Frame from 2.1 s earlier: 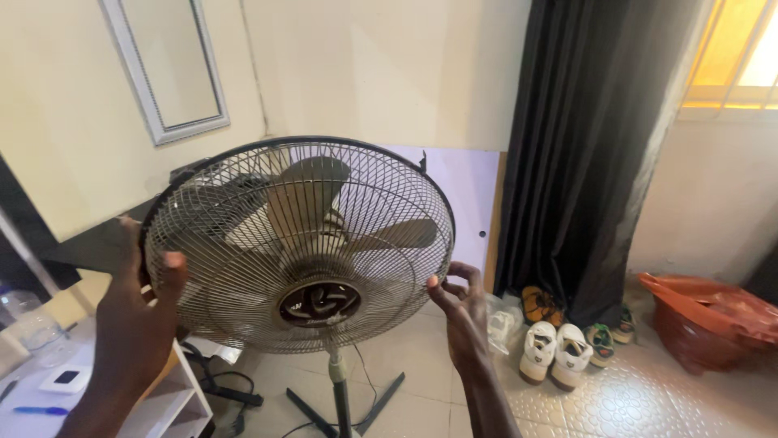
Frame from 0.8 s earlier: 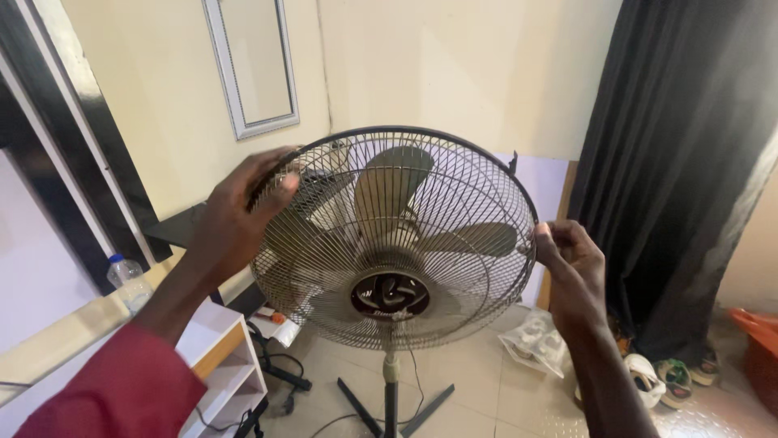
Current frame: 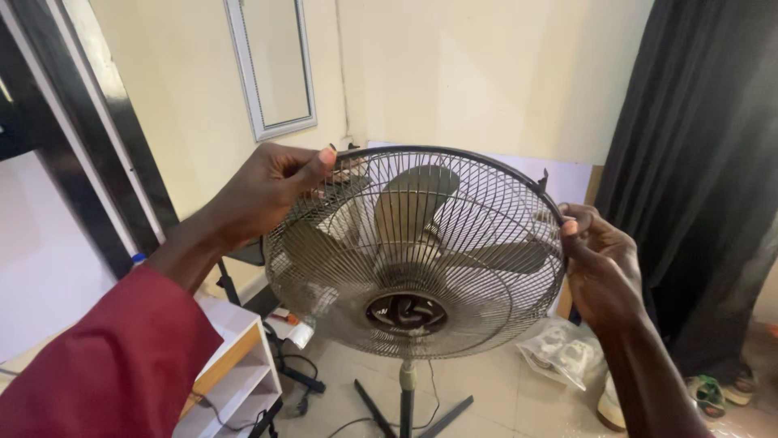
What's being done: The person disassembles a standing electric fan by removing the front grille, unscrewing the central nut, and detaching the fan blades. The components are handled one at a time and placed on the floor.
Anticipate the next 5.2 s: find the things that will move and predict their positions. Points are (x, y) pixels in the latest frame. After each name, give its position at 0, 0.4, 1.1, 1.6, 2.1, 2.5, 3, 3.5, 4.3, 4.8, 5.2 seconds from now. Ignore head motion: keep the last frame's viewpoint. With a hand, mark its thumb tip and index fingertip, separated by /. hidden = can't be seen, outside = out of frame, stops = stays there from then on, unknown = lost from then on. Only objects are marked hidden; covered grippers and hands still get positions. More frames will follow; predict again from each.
round wire front grille: (410, 265) (411, 255) (418, 259) (413, 247) (409, 249) (411, 250) (409, 252) (406, 250) (460, 356) outside outside
left hand: (335, 154)/(341, 191) (280, 195)/(297, 193) (267, 259)/(297, 277) (301, 283)/(283, 264) (296, 281)/(286, 265) (293, 285)/(289, 268) (283, 174)/(308, 189) (273, 178)/(294, 212) (252, 257)/(291, 261) (370, 422)/(377, 434) (477, 431)/outside
right hand: (567, 218)/(555, 223) (573, 218)/(558, 239) (568, 231)/(564, 244) (564, 211)/(539, 226) (555, 202)/(530, 220) (561, 208)/(534, 212) (553, 196)/(533, 201) (552, 188)/(529, 188) (502, 298)/(512, 307) (585, 396)/(582, 394) (626, 434)/(633, 437)

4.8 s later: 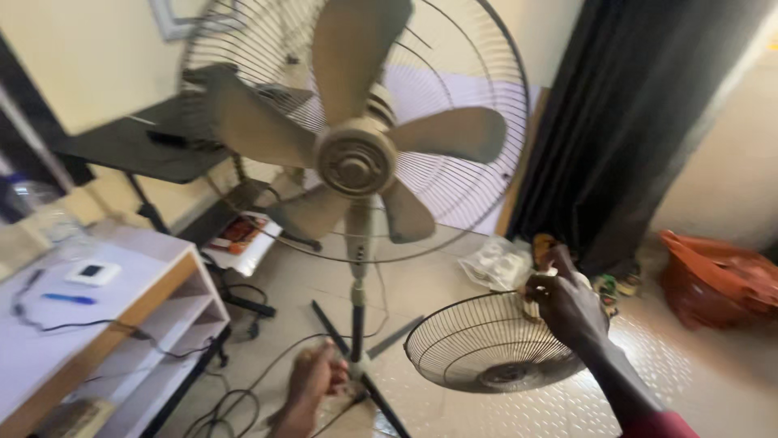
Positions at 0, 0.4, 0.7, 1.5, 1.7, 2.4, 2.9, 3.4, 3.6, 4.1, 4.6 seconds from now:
round wire front grille: (501, 346) (510, 340) (528, 330) (469, 386) (415, 412) (320, 395) (273, 411) (260, 417) (262, 410) (243, 408) (226, 383)
left hand: (328, 341)/(335, 350) (431, 337)/(428, 349) (429, 325)/(420, 352) (375, 417)/(379, 374) outside/(321, 398) outside outside outside outside outside outside
right hand: (531, 295)/(527, 294) (560, 324)/(565, 327) (591, 346)/(593, 338) outside/(626, 437) outside/(599, 419) (499, 358)/(498, 343) (412, 321)/(421, 307) (247, 386)/(266, 377) (247, 382)/(266, 373) (239, 377)/(253, 371) (209, 373)/(191, 353)

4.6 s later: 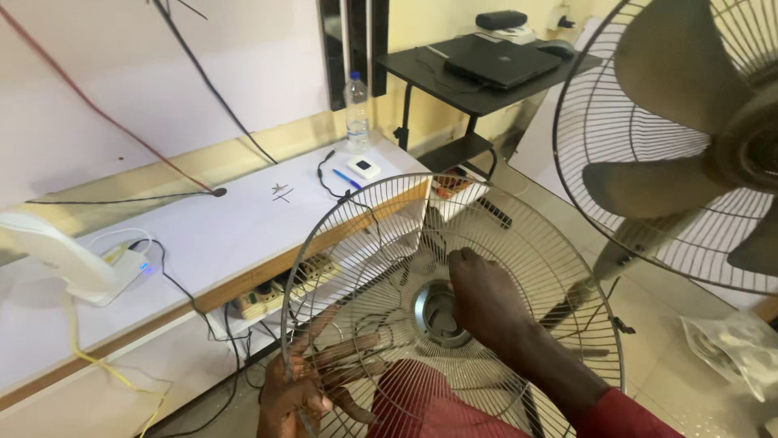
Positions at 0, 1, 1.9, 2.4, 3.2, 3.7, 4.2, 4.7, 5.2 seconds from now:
round wire front grille: (446, 311) outside hidden hidden hidden hidden hidden hidden hidden
left hand: (316, 387)/(319, 338) outside/(618, 427) unknown
right hand: (466, 297)/(458, 272) outside unknown

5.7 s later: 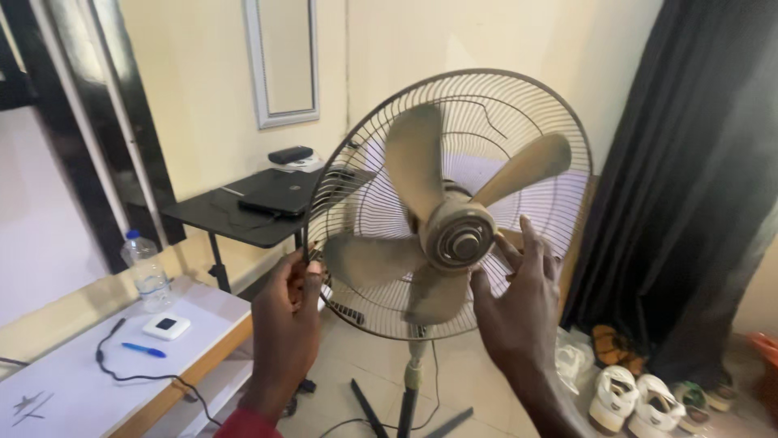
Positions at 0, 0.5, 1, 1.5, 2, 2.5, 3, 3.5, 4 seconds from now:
dusty five-blade fan rotor: (457, 232) (466, 232) (468, 235) (472, 234) (474, 234) (477, 233) (477, 237) (477, 233) (479, 230)
round blade retaining nut: (466, 245) (466, 245) (482, 250) (490, 246) (492, 245) (499, 244) (500, 247) (502, 242) (499, 235)
left hand: (319, 264)/(312, 250) (332, 273)/(319, 249) (357, 278)/(348, 270) (379, 236)/(384, 258) (384, 237)/(389, 261) (388, 246)/(394, 269) (391, 253)/(397, 275) (395, 275)/(404, 294) (415, 291)/(425, 307)
right hand: (478, 269)/(530, 214) (475, 264)/(512, 232) (470, 261)/(502, 236) (473, 248)/(496, 262) (474, 246)/(485, 255) (483, 239)/(491, 259) (487, 237)/(489, 259) (505, 231)/(496, 257) (502, 220)/(494, 245)

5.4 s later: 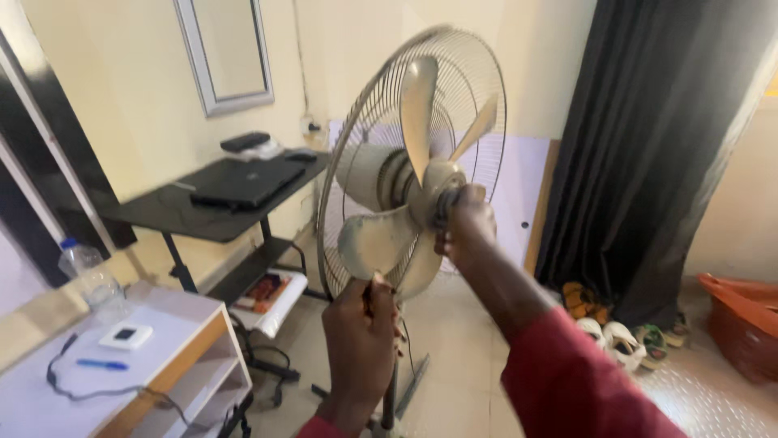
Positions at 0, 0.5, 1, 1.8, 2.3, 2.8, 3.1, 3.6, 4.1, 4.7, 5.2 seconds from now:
left hand: (386, 283)/(394, 304) (372, 279)/(387, 294) (364, 276)/(381, 289) (365, 276)/(380, 290) (362, 273)/(379, 285) (363, 275)/(379, 285) (361, 275)/(377, 288) (361, 276)/(376, 289) stops
right hand: (468, 188)/(452, 209) (449, 209)/(467, 204) (455, 190)/(460, 222) (444, 210)/(463, 207) (456, 200)/(464, 222) (445, 215)/(467, 203) (448, 214)/(470, 201) (447, 210)/(464, 212) (443, 205)/(460, 216) (441, 212)/(467, 202) (440, 217)/(459, 202)

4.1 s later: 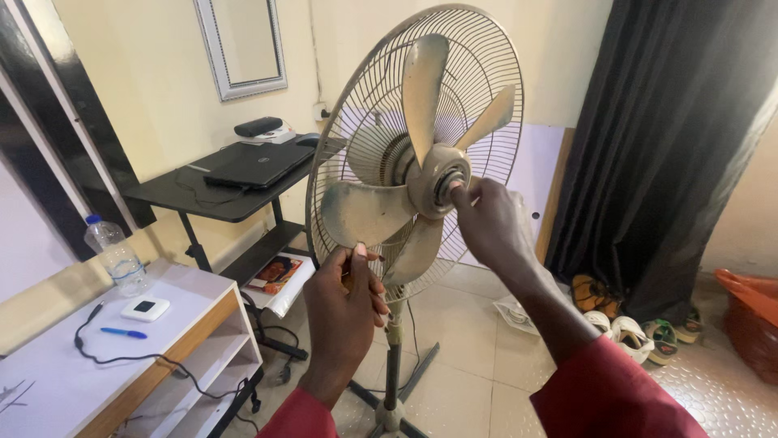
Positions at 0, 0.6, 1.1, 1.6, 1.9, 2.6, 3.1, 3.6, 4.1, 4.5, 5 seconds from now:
right hand: (450, 186)/(468, 198) (449, 192)/(475, 184) (448, 197)/(467, 184) (468, 176)/(464, 209) (449, 204)/(471, 181) (469, 174)/(456, 208) (449, 194)/(468, 190) (476, 177)/(469, 206) (456, 186)/(472, 194) (447, 202)/(477, 179) (462, 179)/(463, 208)

